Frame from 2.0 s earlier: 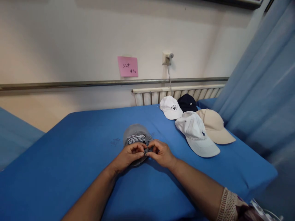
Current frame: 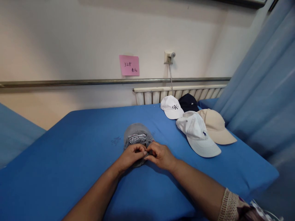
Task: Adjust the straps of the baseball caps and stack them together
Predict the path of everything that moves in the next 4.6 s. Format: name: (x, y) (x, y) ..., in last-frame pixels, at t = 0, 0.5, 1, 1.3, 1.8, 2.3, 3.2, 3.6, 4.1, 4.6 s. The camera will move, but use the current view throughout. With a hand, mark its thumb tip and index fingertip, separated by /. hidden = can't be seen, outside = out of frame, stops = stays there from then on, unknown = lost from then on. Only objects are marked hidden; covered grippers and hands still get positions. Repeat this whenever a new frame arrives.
gray "Always" baseball cap: (138, 141) (138, 141) (138, 141) (138, 141) (138, 141) (138, 142) (139, 142) (141, 145) (141, 147) (141, 148)
left hand: (149, 152)/(144, 156) (147, 151)/(143, 154) (147, 148)/(145, 149) (149, 153)/(151, 145) (150, 153)/(151, 148) (148, 154)/(150, 151) (149, 155)/(151, 152) (148, 153)/(148, 156) (141, 153)/(142, 148) (140, 158)/(144, 153)
right hand: (145, 158)/(147, 154) (145, 157)/(147, 152) (146, 154)/(148, 150) (148, 152)/(150, 147) (150, 149)/(150, 148) (153, 147)/(153, 146) (156, 142)/(155, 142) (156, 141)/(156, 140) (154, 144)/(154, 144) (153, 146)/(153, 145)

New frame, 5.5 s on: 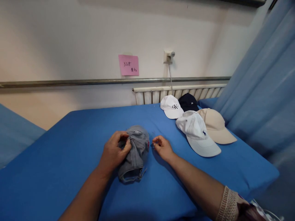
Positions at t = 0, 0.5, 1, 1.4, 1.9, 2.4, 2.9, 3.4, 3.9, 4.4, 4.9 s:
gray "Always" baseball cap: (134, 153) (147, 166) (147, 166) (144, 155) (143, 157) (144, 158) (153, 161) (145, 168) (142, 175) (144, 171) (143, 172)
left hand: (130, 141)/(129, 138) (142, 152)/(149, 151) (142, 144)/(147, 148) (127, 139)/(131, 143) (112, 148)/(112, 147) (121, 146)/(122, 145) (121, 134)/(121, 132) (130, 141)/(129, 142) (135, 142)/(133, 143) (134, 142)/(135, 144) (132, 153)/(129, 152)
right hand: (153, 145)/(152, 142) (161, 134)/(160, 132) (165, 131)/(162, 128) (152, 145)/(152, 137) (161, 143)/(161, 140) (150, 146)/(145, 138) (164, 148)/(163, 147) (154, 157)/(152, 157) (150, 153)/(153, 152) (154, 141)/(157, 143) (154, 143)/(157, 145)

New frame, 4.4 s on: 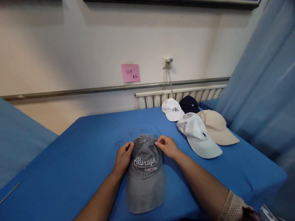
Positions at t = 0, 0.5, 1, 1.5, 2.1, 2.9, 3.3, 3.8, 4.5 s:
gray "Always" baseball cap: (146, 171) (145, 172) (142, 166) (143, 168) (143, 162) (142, 162) (141, 161) (142, 160) (144, 159)
left hand: (136, 144)/(137, 145) (135, 154)/(132, 153) (126, 146)/(125, 147) (145, 145)/(145, 136) (142, 140)/(139, 136) (143, 137)/(141, 135) (141, 140)/(140, 140) (147, 136)/(142, 135) (145, 133)/(140, 133)
right hand: (155, 143)/(158, 145) (155, 144)/(158, 146) (156, 142)/(159, 144) (154, 143)/(157, 146) (157, 140)/(158, 141) (156, 144)/(157, 145) (155, 144)/(156, 144) (155, 145)/(156, 145) (150, 150)/(151, 151)

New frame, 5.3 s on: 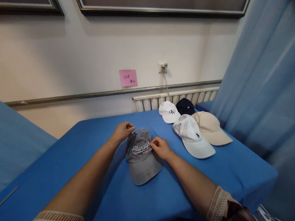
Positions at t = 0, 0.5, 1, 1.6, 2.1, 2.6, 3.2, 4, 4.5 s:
gray "Always" baseball cap: (143, 155) (143, 156) (143, 156) (142, 155) (141, 155) (151, 140) (160, 126) stops
left hand: (136, 128)/(134, 130) (128, 146)/(128, 148) (128, 148)/(128, 148) (127, 147)/(126, 147) (126, 147)/(125, 147) (124, 146)/(123, 147) (128, 146)/(126, 147) (130, 147)/(128, 148) (130, 148)/(129, 149)
right hand: (151, 144)/(151, 146) (150, 145)/(151, 147) (150, 145)/(151, 147) (155, 145)/(156, 152) (152, 170)/(155, 172) unknown

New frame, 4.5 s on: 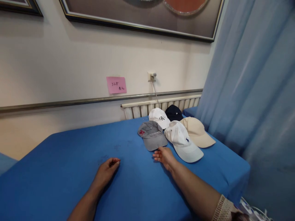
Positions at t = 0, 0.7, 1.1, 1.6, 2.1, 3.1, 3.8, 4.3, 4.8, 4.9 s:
left hand: (121, 161)/(120, 163) (122, 163)/(122, 164) (122, 162)/(122, 163) (152, 129)/(152, 129) (156, 124)/(154, 123) (152, 119)/(149, 121) (142, 118)/(139, 117) (146, 128)/(146, 128) (136, 137)/(137, 135) (135, 144)/(134, 143)
right hand: (159, 146)/(158, 148) (161, 144)/(163, 147) (158, 146)/(159, 150) (138, 161)/(138, 159) (138, 158)/(138, 156) (146, 145)/(146, 142) (144, 147)/(144, 145) (144, 145)/(145, 144) (139, 152)/(140, 149) (138, 156)/(138, 153)

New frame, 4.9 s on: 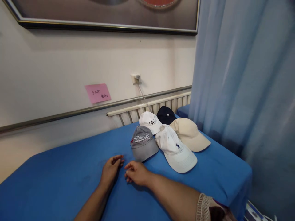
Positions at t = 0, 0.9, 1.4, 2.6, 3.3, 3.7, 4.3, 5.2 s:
left hand: (121, 159)/(122, 157) (120, 182)/(123, 180) (121, 183)/(124, 182) (67, 204)/outside (84, 157)/(53, 143) (89, 155)/(65, 142) (92, 158)/(72, 145) (114, 181)/(116, 171)
right hand: (125, 173)/(124, 169) (131, 176)/(132, 172) (132, 178)/(131, 174) (131, 176)/(151, 152) (130, 141)/(139, 115) (135, 137)/(141, 117) (134, 142)/(137, 124) (132, 169)/(132, 163)

